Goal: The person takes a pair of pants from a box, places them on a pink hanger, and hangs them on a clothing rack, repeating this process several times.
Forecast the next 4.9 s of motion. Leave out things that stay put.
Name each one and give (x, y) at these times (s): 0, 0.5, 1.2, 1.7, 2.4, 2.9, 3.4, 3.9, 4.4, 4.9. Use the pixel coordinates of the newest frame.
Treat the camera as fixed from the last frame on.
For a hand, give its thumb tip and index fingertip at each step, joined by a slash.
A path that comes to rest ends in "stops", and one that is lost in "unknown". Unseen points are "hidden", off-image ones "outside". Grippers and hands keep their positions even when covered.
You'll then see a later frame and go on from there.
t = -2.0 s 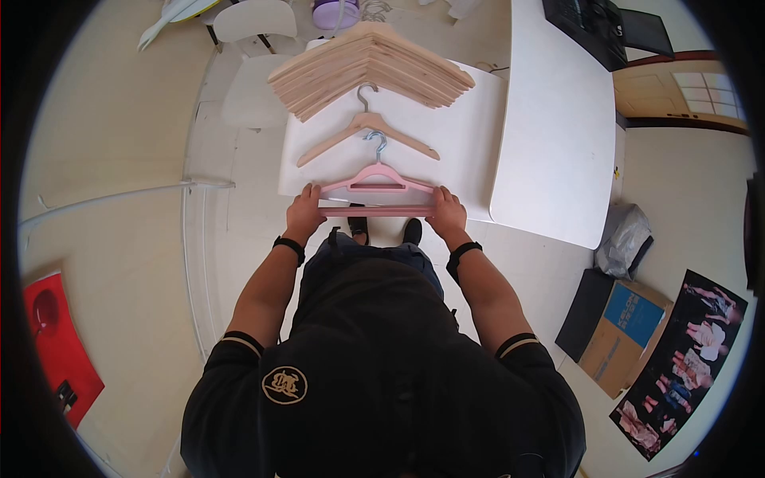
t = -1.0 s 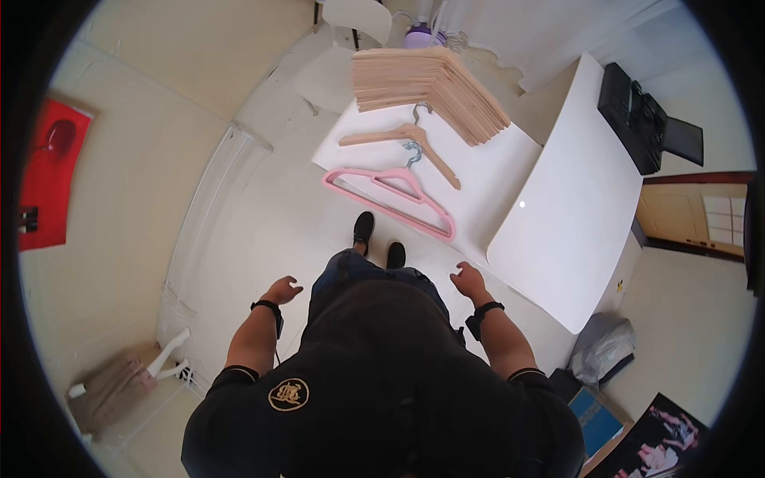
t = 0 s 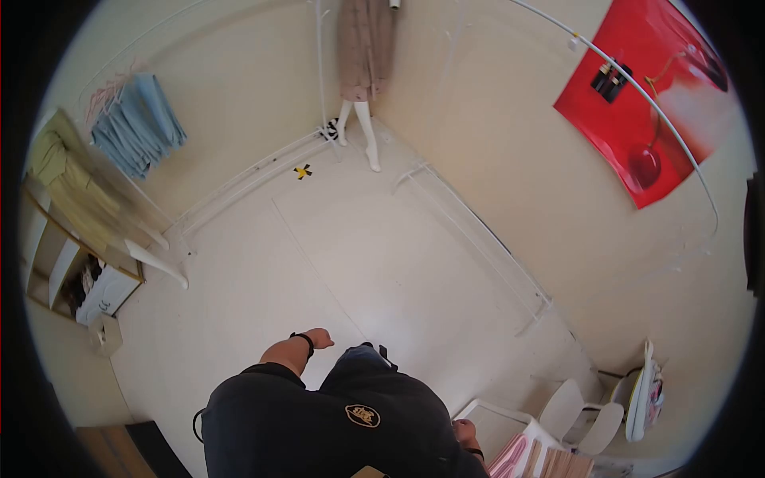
pink plastic hanger: hidden (143, 75) (143, 75) (143, 75) (143, 75) (134, 74) (131, 68) (125, 154) (108, 227) (105, 280)
light blue pants: (165, 110) (165, 110) (165, 110) (165, 110) (165, 110) (149, 114) (146, 109) (161, 171) (147, 244) (143, 289)
left hand: (333, 345)/(327, 344) (305, 334)/(300, 333) (268, 268)/(267, 272) (272, 275)/(275, 286) (160, 100)/(150, 100) (150, 76)/(146, 77) (130, 88)/(130, 97) (131, 187)/(137, 189) (122, 260)/(130, 261) (117, 307)/(118, 317)
right hand: (451, 420)/(454, 421) (448, 333)/(451, 333) (397, 208)/(398, 209) (346, 181)/(350, 184) (195, 103)/(194, 100) (134, 77)/(133, 77) (140, 60)/(137, 59) (138, 131)/(136, 128) (114, 200)/(115, 197) (105, 265)/(107, 264)

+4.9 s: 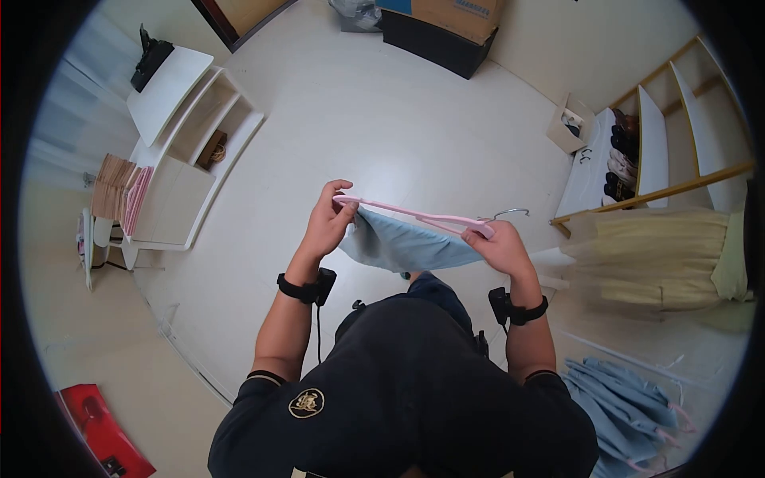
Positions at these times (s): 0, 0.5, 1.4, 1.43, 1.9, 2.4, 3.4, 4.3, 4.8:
pink plastic hanger: (424, 219) (462, 142) (451, 53) (450, 49) (449, 11) outside outside outside outside
light blue pants: (406, 244) (436, 170) (435, 63) (432, 55) outside outside outside outside outside
left hand: (355, 202)/(351, 187) (390, 131)/(411, 146) outside outside outside outside outside outside outside
right hand: (465, 237)/(470, 240) (508, 132)/(514, 130) (481, 30)/(487, 28) (479, 27)/(485, 26) (457, 2)/(467, 5) outside outside outside outside

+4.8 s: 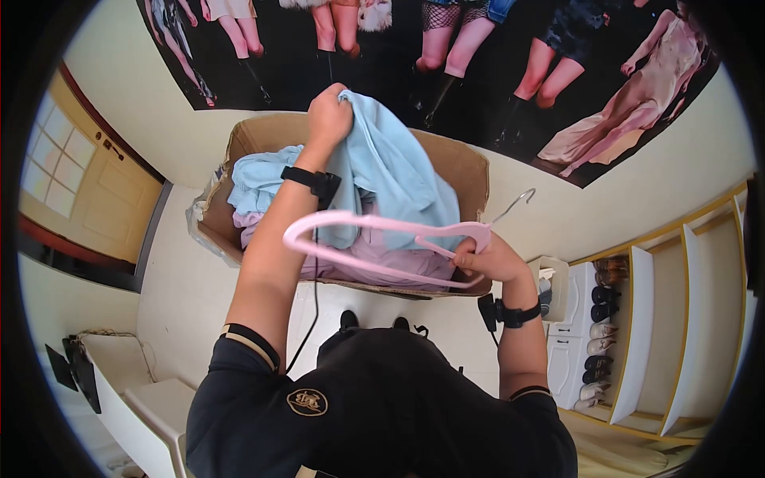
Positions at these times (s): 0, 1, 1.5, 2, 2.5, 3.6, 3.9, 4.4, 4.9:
pink plastic hanger: (400, 245) (387, 234) (259, 327) (210, 455) outside outside outside outside outside
light blue pants: (388, 161) (343, 197) (343, 197) (343, 197) hidden hidden hidden hidden hidden
left hand: (351, 101)/(353, 99) (363, 299)/(332, 258) (290, 396)/(272, 374) outside/(247, 466) outside outside outside outside outside
right hand: (453, 260)/(455, 263) (431, 266)/(426, 259) (273, 382)/(253, 359) (209, 470)/(185, 455) outside outside outside outside outside

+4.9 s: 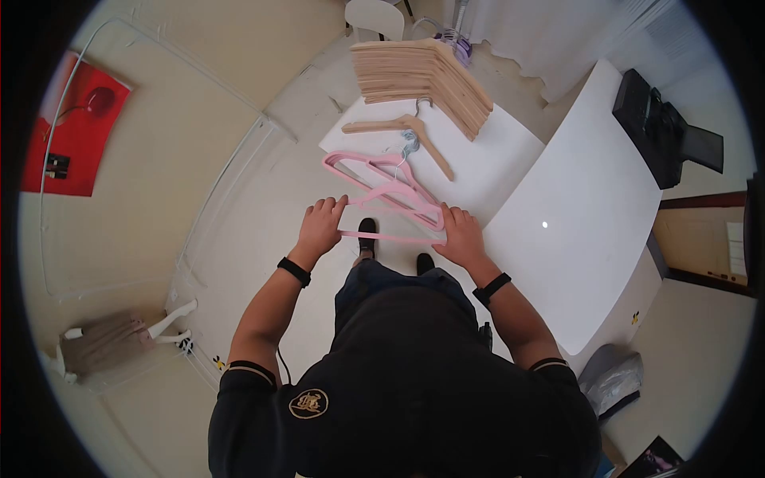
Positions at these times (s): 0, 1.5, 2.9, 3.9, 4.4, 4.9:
pink plastic hanger: (392, 213) (389, 174) (378, 175) stops
left hand: (334, 230)/(343, 197) (340, 166)/(357, 150) (335, 180)/(351, 144) (315, 332)/(310, 330) (317, 383)/(320, 382) (316, 402)/(322, 400)
right hand: (438, 244)/(443, 206) (417, 218)/(432, 195) (414, 218)/(436, 187) (363, 225)/(355, 209) (310, 274)/(307, 261) (281, 277)/(281, 271)

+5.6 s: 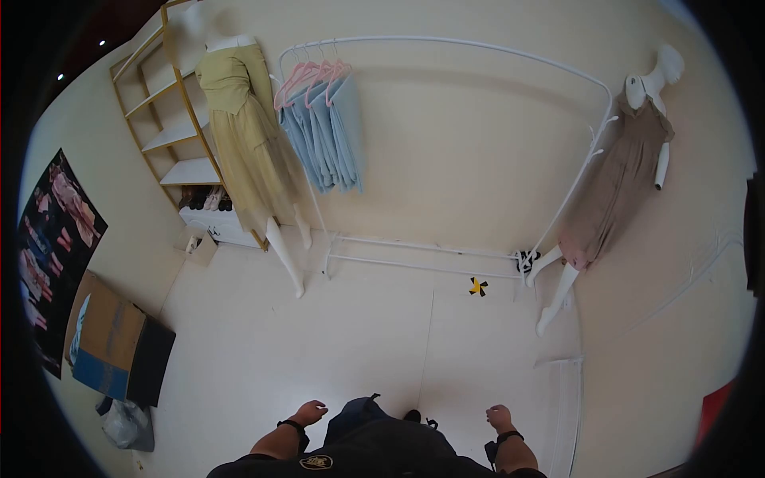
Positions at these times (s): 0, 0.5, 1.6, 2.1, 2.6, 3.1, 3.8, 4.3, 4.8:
pink plastic hanger: (338, 78) (338, 78) (338, 78) (332, 84) (326, 81) (287, 166) (246, 244) (205, 257) (175, 272)
light blue pants: (349, 131) (349, 131) (349, 131) (341, 135) (341, 136) (326, 213) (279, 286) (253, 290) (208, 294)
left hand: (328, 409)/(324, 407) (336, 386)/(332, 391) (337, 133)/(328, 126) (328, 111)/(327, 113) (300, 126)/(303, 129) (270, 229)/(277, 230) (252, 311)/(246, 325) (226, 284)/(230, 288) (184, 267)/(186, 269)
right hand: (486, 411)/(489, 411) (459, 342)/(464, 340) (367, 102)/(370, 94) (350, 77)/(349, 74) (361, 75)/(359, 68) (322, 146)/(325, 141) (255, 219)/(257, 217) (216, 235)/(218, 236) (188, 256)/(192, 252)

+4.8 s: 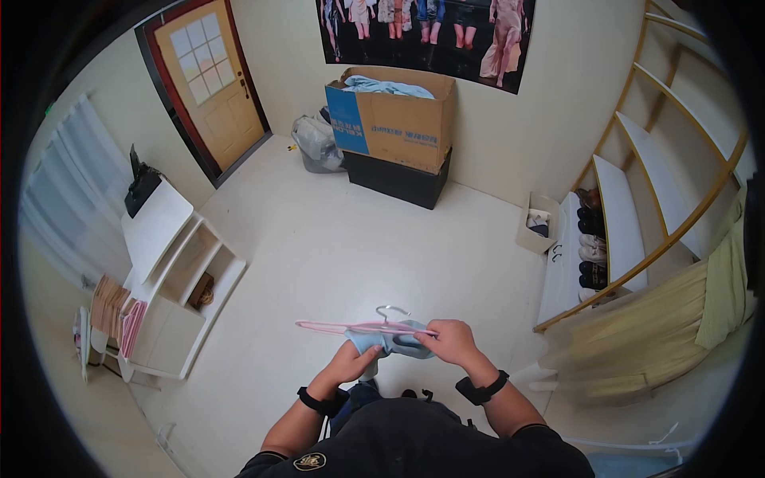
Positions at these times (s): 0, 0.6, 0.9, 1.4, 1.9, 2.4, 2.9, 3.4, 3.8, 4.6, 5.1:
pink plastic hanger: (371, 327) (352, 236) (358, 211) (349, 152) (374, 135) (406, 124) (446, 74) (458, 87) (464, 97) (470, 102) (391, 101)
light blue pants: (388, 342) (368, 269) (361, 231) (349, 171) (349, 109) (364, 80) (378, 58) (384, 77) (394, 92) stops
left hand: (378, 347)/(385, 342) (346, 248)/(342, 229) (328, 207)/(330, 207) (330, 129)/(327, 131) (325, 48)/(328, 52) (337, 17)/(340, 20) (339, 24)/(337, 27) (347, 53)/(344, 55) (342, 68)/(338, 71) (382, 81)/(383, 80) (359, 84)/(352, 74)
right hand: (416, 339)/(430, 339) (384, 215)/(400, 220) (392, 186)/(405, 187) (376, 134)/(378, 134) (390, 121)/(397, 121) (418, 107)/(422, 108) (438, 63)/(443, 68) (449, 70)/(454, 72) (460, 76)/(465, 79) (479, 88)/(480, 89) (411, 81)/(410, 81)

